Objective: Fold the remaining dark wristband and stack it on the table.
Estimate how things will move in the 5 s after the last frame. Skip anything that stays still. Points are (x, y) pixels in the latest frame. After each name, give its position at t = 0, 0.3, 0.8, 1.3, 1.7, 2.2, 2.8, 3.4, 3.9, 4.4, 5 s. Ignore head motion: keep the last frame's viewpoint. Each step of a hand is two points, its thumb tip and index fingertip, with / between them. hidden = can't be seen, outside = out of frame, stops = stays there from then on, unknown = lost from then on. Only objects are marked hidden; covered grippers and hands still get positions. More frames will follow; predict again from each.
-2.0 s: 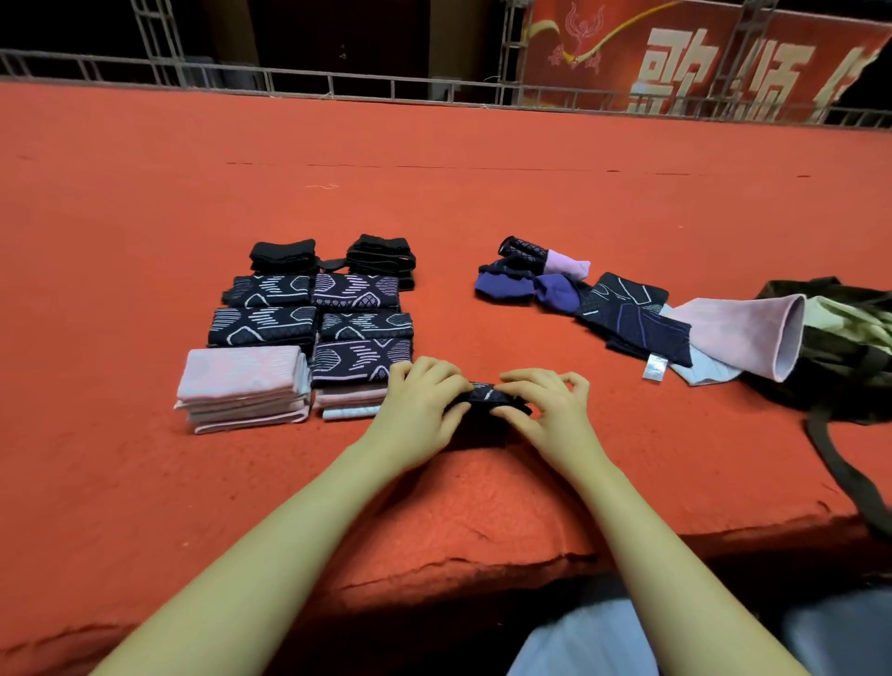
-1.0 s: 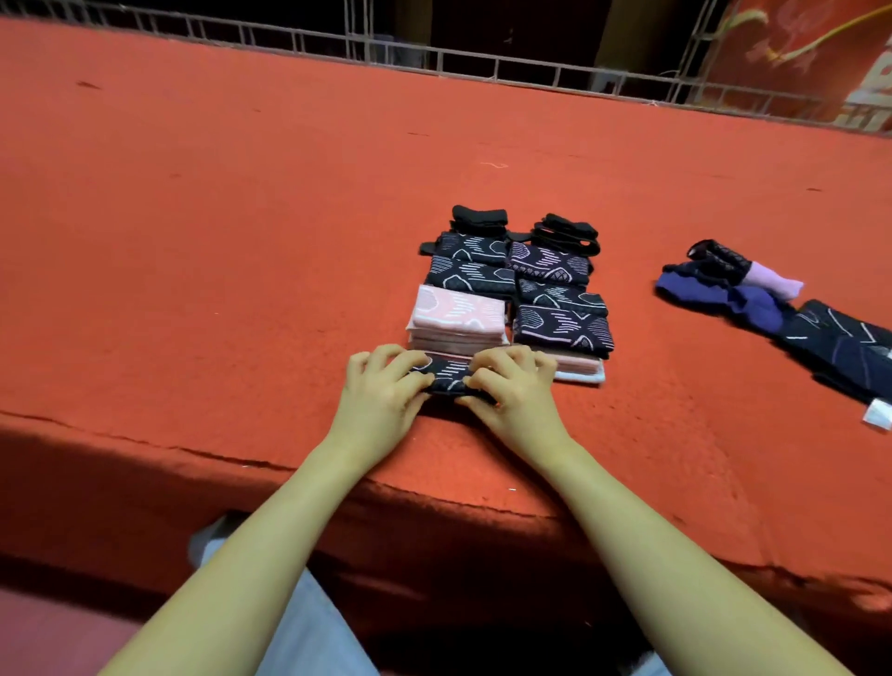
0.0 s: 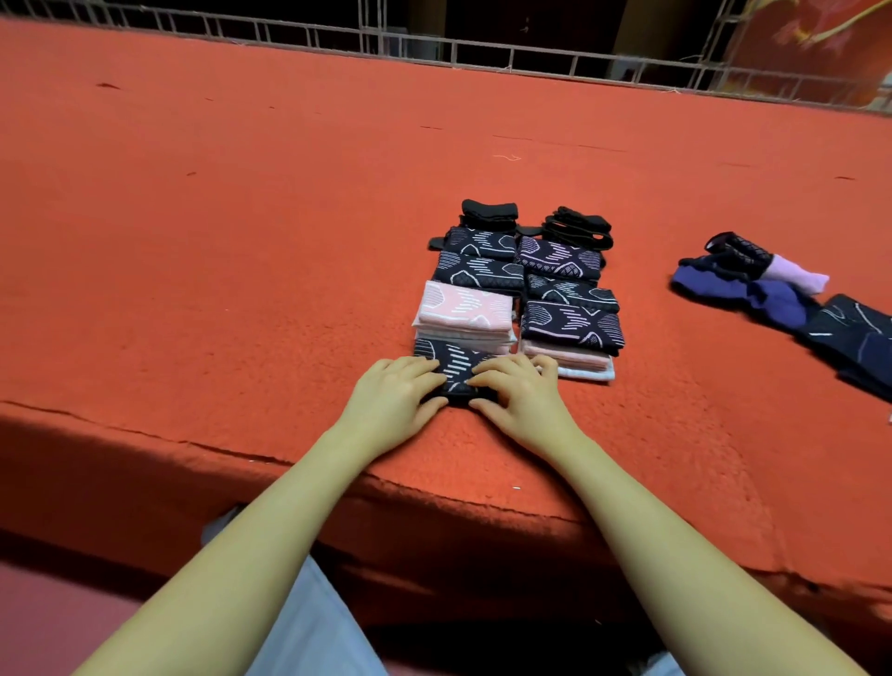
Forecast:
black sleeve band with white pattern: (456, 371) (462, 373) (423, 381) stops
navy sleeve band with white tag: (866, 357) (866, 357) (866, 357) (866, 357) (889, 367) (854, 379) (748, 392) (714, 397) (720, 401) (706, 399) (682, 403)
left hand: (442, 398)/(434, 391) (457, 400)/(450, 384) (668, 378)/(657, 372) (829, 383)/(835, 362) (850, 372)/(865, 346) (812, 364)/(799, 366) (675, 372)/(658, 373) (757, 443)/(733, 386) (746, 435)/(758, 410) (727, 409)/(720, 379) (670, 370)/(670, 344)
right hand: (471, 396)/(469, 385) (485, 396)/(481, 379) (703, 378)/(691, 365) (879, 396)/outside (888, 382)/(880, 379) (841, 367)/(835, 370) (698, 378)/(693, 389) (814, 421)/(843, 421) (827, 436)/(849, 432) (773, 422)/(778, 409) (743, 403)/(722, 374)

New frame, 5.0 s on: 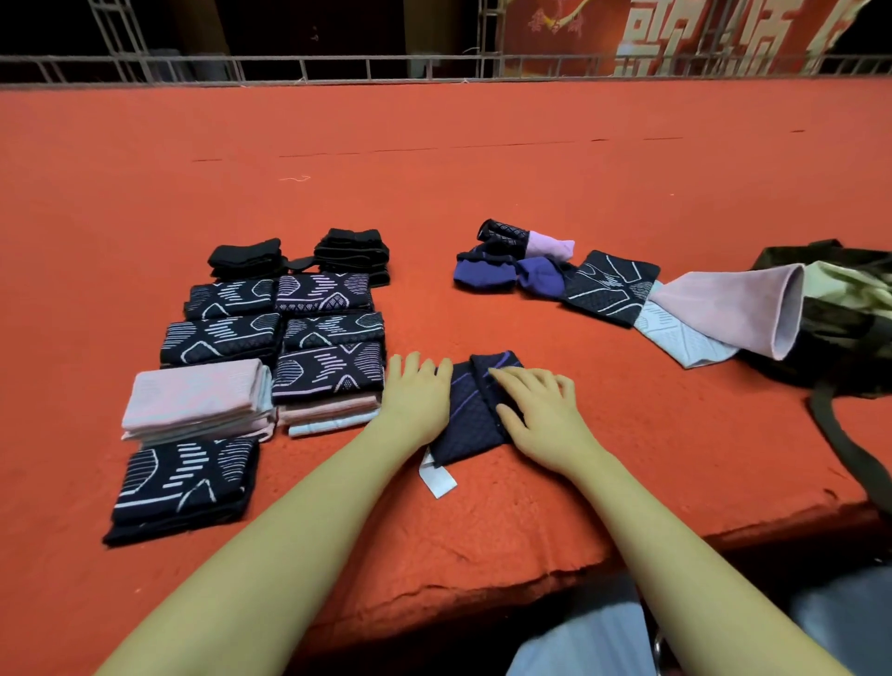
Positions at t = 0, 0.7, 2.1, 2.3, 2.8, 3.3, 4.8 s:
navy sleeve band with white tag: (471, 407) (472, 391) (507, 384) (508, 383) (505, 381) (512, 383) (351, 461)
left hand: (444, 383)/(443, 354) (440, 359)/(446, 345) (499, 394)/(505, 367) (498, 390)/(503, 365) (496, 390)/(500, 364) (507, 393)/(518, 367) (325, 488)/(319, 474)
right hand: (499, 402)/(489, 372) (492, 396)/(490, 358) (517, 388)/(531, 395) (521, 403)/(530, 409) (520, 399)/(529, 409) (535, 396)/(549, 392) (336, 476)/(343, 451)

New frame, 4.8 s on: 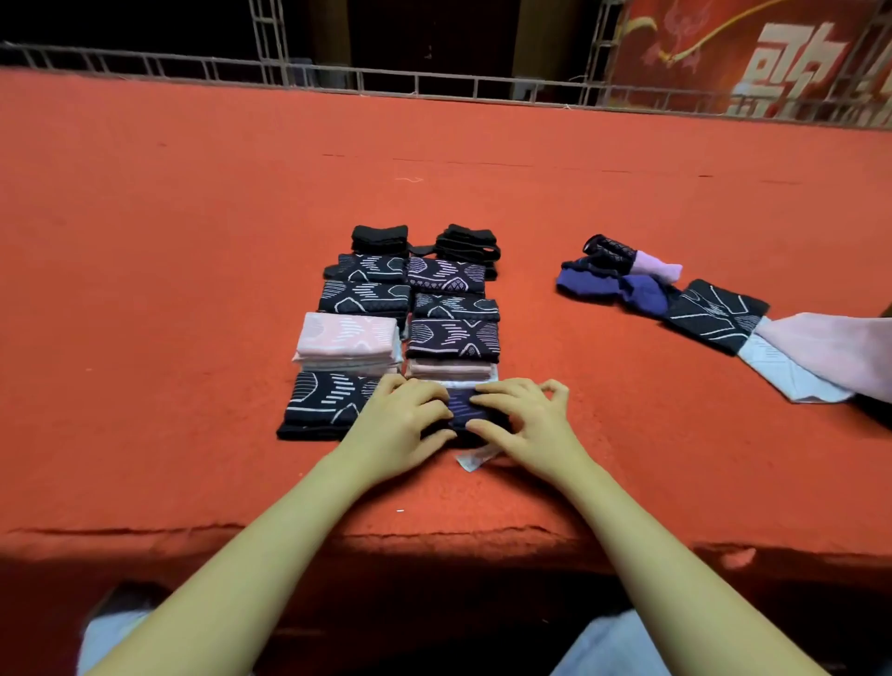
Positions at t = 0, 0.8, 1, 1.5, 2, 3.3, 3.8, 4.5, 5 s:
navy sleeve band with white tag: (464, 417) (464, 426) (462, 424) (463, 416) (425, 416) stops
black sleeve band with white pattern: (715, 315) (715, 315) (715, 315) (715, 315) (715, 315) (726, 308) (681, 359) (630, 379) (630, 380)
left hand: (453, 428)/(445, 417) (432, 413)/(435, 391) (429, 431)/(417, 414) (440, 399)/(433, 378) (568, 379)/(560, 364) (701, 346)/(697, 338) (615, 380)/(623, 374) (632, 432)/(600, 390) (608, 403)/(605, 402)
right hand: (469, 417)/(468, 402) (483, 404)/(497, 397) (483, 404)/(497, 399) (486, 390)/(505, 345) (611, 375)/(609, 360) (725, 345)/(726, 361) (640, 384)/(635, 395) (625, 402)/(621, 378) (625, 417)/(612, 398)

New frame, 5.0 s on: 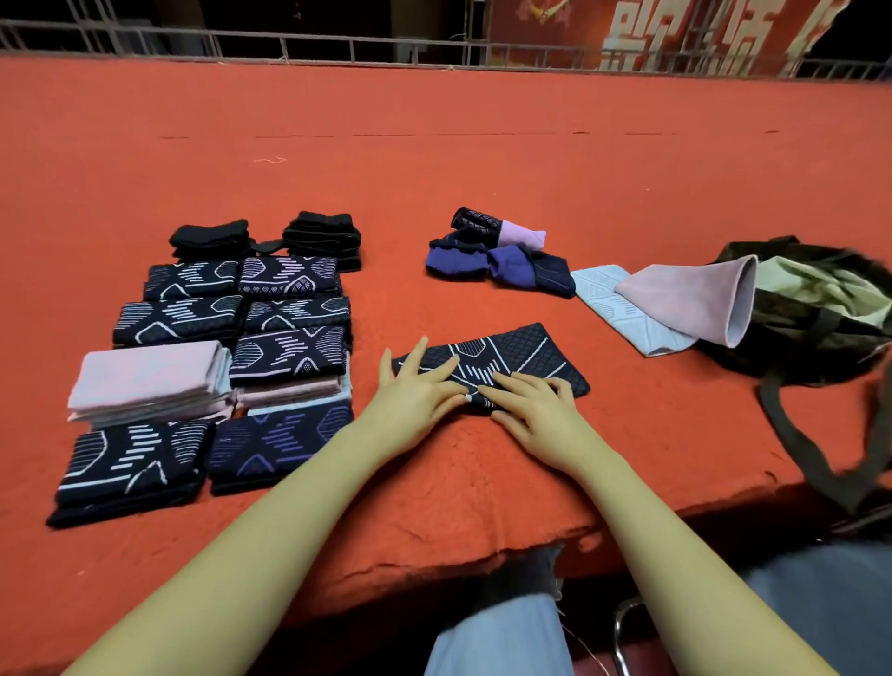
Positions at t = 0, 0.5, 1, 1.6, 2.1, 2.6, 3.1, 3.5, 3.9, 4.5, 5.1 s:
black sleeve band with white pattern: (488, 368) (475, 383) (478, 385) (472, 385) (445, 383) (442, 383) (452, 379) (485, 380) (486, 382) (473, 374) (439, 394)
left hand: (466, 398)/(469, 394) (465, 402)/(458, 381) (502, 393)/(483, 357) (474, 385)/(473, 357) (425, 365)/(415, 342) (427, 358)/(411, 343) (432, 350)/(420, 312) (479, 386)/(486, 346) (484, 392)/(492, 359) (458, 350)/(476, 320) (426, 385)/(424, 378)
right hand: (487, 408)/(478, 387) (505, 391)/(505, 391) (549, 399)/(576, 398) (511, 378)/(512, 376) (466, 380)/(455, 372) (461, 395)/(458, 360) (476, 381)/(461, 376) (506, 374)/(515, 377) (510, 391)/(526, 388) (491, 377)/(497, 371) (446, 390)/(459, 358)

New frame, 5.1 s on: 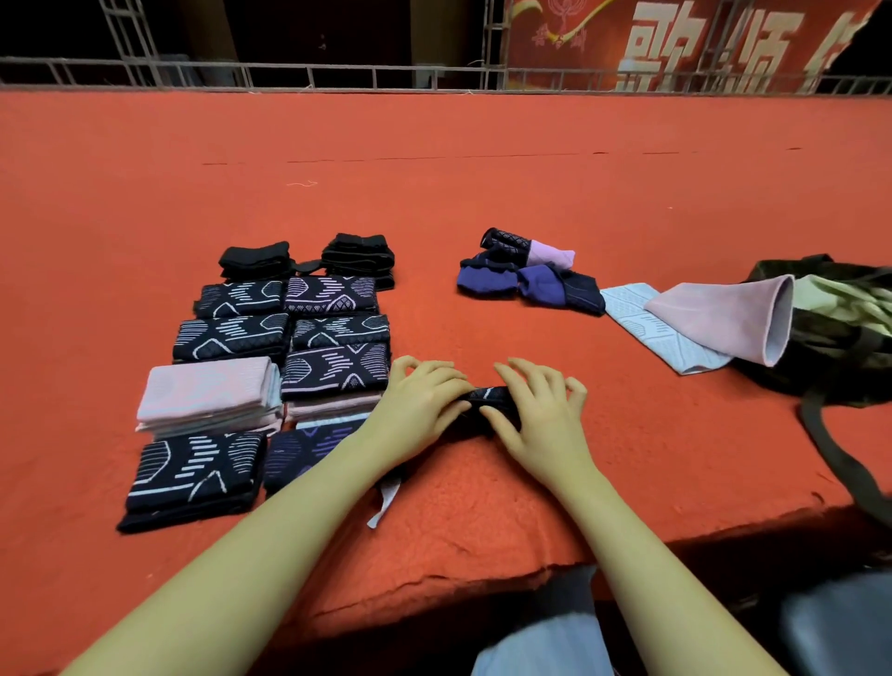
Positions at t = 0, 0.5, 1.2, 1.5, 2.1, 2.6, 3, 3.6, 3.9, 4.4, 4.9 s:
black sleeve band with white pattern: (481, 410) (466, 421) (315, 446) (320, 443) (326, 439) stops
navy sleeve band with purple lining: (560, 289) (560, 289) (560, 289) (560, 289) (560, 289) (560, 289) (560, 289) (558, 287) (545, 313) (536, 371) (526, 386)
left hand: (469, 401)/(466, 394) (453, 406)/(455, 395) (289, 465)/(293, 451) (292, 458)/(299, 446) (321, 444)/(321, 419) (467, 349)/(470, 315) (528, 326)/(528, 294) (540, 291)/(551, 271) (534, 306)/(533, 301) (522, 365)/(525, 360) (487, 366)/(492, 358)
right hand: (488, 405)/(499, 375) (483, 404)/(475, 393) (323, 458)/(314, 438) (333, 449)/(328, 426) (363, 421)/(357, 401) (509, 346)/(513, 320) (554, 307)/(581, 283) (554, 287)/(550, 287) (552, 306)/(545, 303) (547, 368)/(536, 363) (574, 364)/(564, 367)

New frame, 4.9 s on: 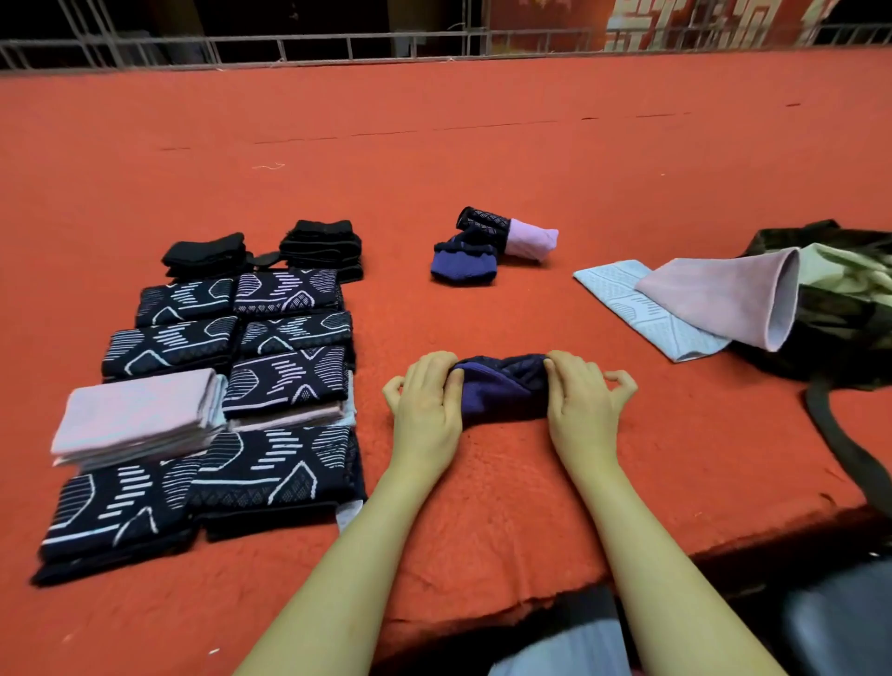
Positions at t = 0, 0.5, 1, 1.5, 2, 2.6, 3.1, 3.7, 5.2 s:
navy sleeve band with purple lining: (502, 387) (500, 380) (498, 386) (497, 382) (503, 373) (498, 369) (490, 375) (487, 368) (508, 384)
left hand: (455, 369)/(462, 358) (453, 375)/(458, 366) (486, 387)/(489, 381) (468, 374)/(474, 365) (456, 370)/(458, 365) (458, 341)/(455, 345) (439, 344)/(435, 356) (470, 372)/(449, 353) (441, 392)/(430, 379)
right hand: (555, 361)/(544, 362) (554, 348)/(554, 353) (507, 367)/(494, 347) (522, 351)/(534, 365) (491, 378)/(493, 361) (483, 354)/(500, 361) (467, 375)/(487, 366) (492, 372)/(485, 348) (473, 417)/(485, 392)

